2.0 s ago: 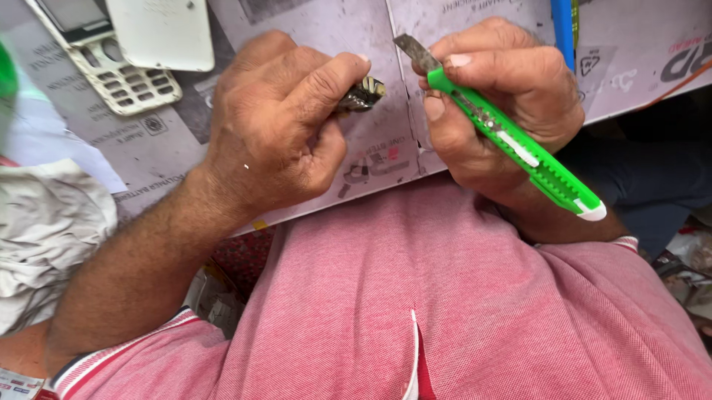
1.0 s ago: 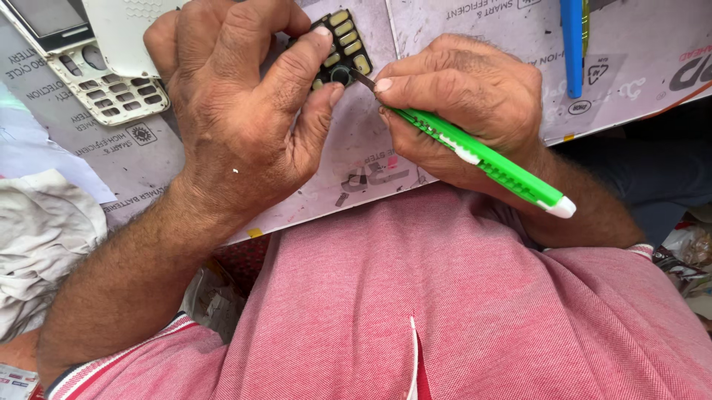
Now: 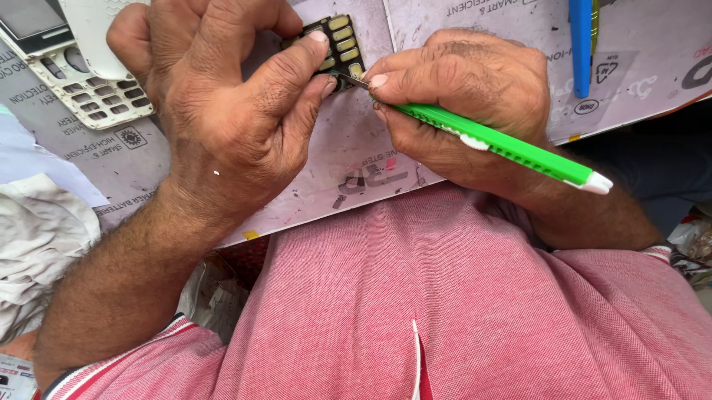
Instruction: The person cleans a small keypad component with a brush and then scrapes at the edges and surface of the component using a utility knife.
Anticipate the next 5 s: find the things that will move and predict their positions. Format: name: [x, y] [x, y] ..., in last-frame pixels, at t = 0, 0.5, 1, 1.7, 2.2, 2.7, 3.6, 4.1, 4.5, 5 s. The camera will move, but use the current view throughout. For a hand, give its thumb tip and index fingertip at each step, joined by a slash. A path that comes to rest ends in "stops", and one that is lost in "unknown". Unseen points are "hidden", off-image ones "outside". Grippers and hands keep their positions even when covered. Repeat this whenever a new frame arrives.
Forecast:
black phone keypad with yellowish keys: [329, 53] [331, 56] [330, 56] [337, 74] [327, 91] [299, 83] [274, 72] [273, 87] [279, 84] [276, 80]
green utility knife: [478, 133] [482, 136] [482, 132] [521, 127] [514, 103] [527, 91] [495, 139] [452, 144] stops
left hand: [308, 102]/[312, 56] [313, 100]/[317, 56] [314, 102]/[317, 56] [313, 109]/[299, 28] [313, 110]/[319, 76] [290, 95]/[285, 50] [300, 67]/[273, 39] [302, 74]/outside [307, 72]/outside [307, 68]/outside
right hand: [383, 98]/[389, 92] [385, 103]/[389, 93] [382, 106]/[386, 93] [413, 92]/[428, 79] [407, 74]/[431, 55] [415, 73]/[441, 53] [362, 95]/[398, 75] [342, 99]/[360, 78] [336, 103]/[352, 86] [336, 94]/[358, 79]

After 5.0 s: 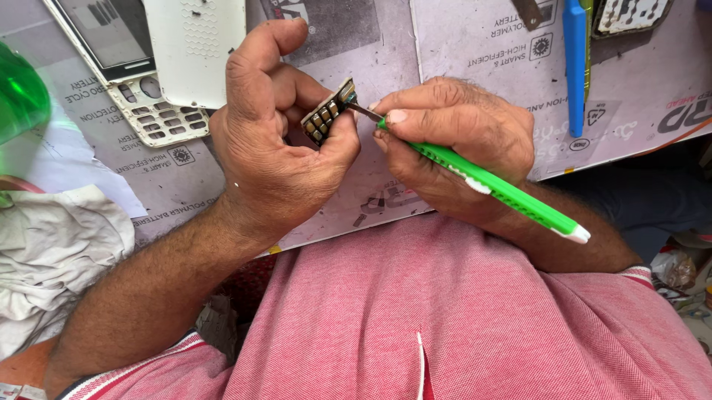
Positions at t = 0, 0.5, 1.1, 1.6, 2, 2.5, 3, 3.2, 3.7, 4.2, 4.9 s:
green utility knife: [473, 173] [479, 170] [474, 174] [476, 181] [478, 176] [482, 173] [488, 160] [488, 159] [487, 161] [490, 154] [488, 155]
left hand: [350, 101]/[290, 33] [350, 101]/[290, 32] [352, 103]/[296, 31] [352, 102]/[296, 34] [352, 101]/[296, 36] [353, 103]/[297, 31] [354, 102]/[303, 28] [354, 99]/[303, 28] [356, 100]/[304, 23] [354, 103]/[304, 28] [354, 99]/[307, 31]
right hand: [378, 127]/[405, 119] [383, 122]/[405, 114] [378, 128]/[405, 124] [377, 136]/[402, 129] [380, 132]/[406, 127] [386, 119]/[419, 118] [380, 110]/[412, 103] [382, 111]/[414, 104] [386, 119]/[415, 110] [386, 114]/[418, 103] [385, 116]/[413, 107]

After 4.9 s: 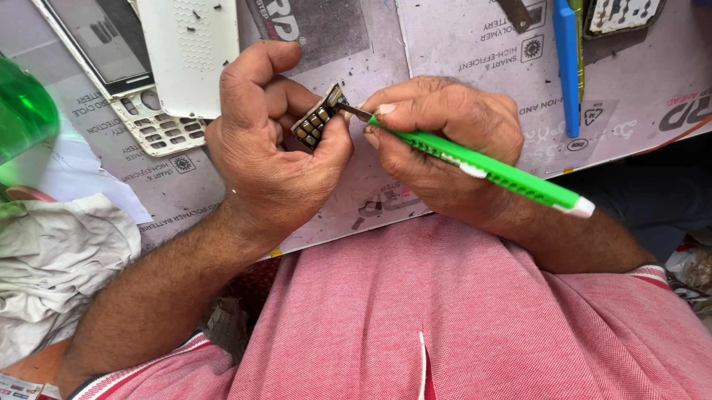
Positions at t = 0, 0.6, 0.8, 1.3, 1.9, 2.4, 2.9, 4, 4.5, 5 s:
green utility knife: [467, 157] [470, 157] [476, 155] [474, 147] [485, 161] [485, 157] [477, 171] [468, 165] [468, 166] [471, 158]
left hand: [341, 107]/[290, 45] [342, 106]/[288, 44] [343, 106]/[290, 46] [341, 108]/[286, 46] [338, 107]/[326, 74] [339, 116]/[328, 105] [340, 110]/[301, 84] [341, 108]/[311, 91] stops
right hand: [368, 122]/[392, 112] [371, 118]/[398, 106] [372, 108]/[397, 101] [375, 113]/[401, 102] [382, 124]/[412, 115] [383, 116]/[417, 105] [373, 133]/[405, 121] [365, 119]/[399, 111] [366, 124]/[400, 117] [369, 120]/[400, 109]

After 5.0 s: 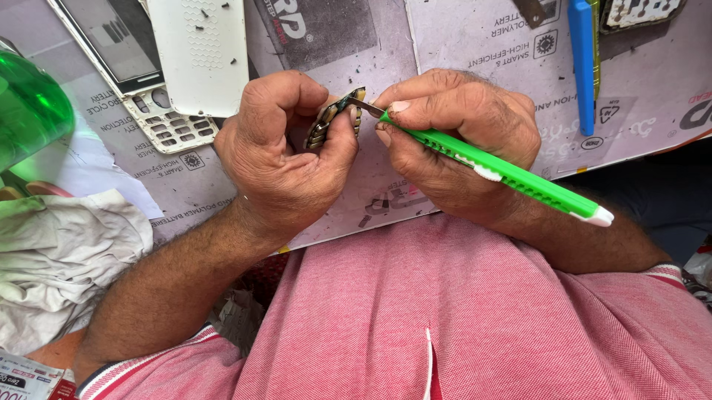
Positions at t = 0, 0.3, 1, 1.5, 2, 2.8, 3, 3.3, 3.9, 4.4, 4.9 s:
green utility knife: [481, 159] [480, 166] [480, 157] [484, 154] [487, 148] [484, 150] [478, 156] [484, 155] [480, 156] [487, 137] [491, 162]
left hand: [348, 106]/[317, 90] [351, 106]/[317, 92] [351, 106]/[317, 91] [349, 104]/[316, 93] [350, 106]/[314, 94] [349, 105]/[316, 93] [346, 105]/[316, 93] [349, 106]/[313, 91] [350, 103]/[311, 86] [354, 116]/[329, 94] [345, 123]/[319, 104]
right hand: [377, 119]/[407, 109] [378, 120]/[406, 115] [374, 117]/[404, 109] [379, 118]/[409, 107] [388, 111]/[417, 99] [382, 119]/[411, 106] [376, 127]/[401, 115] [378, 122]/[404, 109] [378, 110]/[400, 102] [390, 118]/[415, 82] [393, 120]/[416, 105]

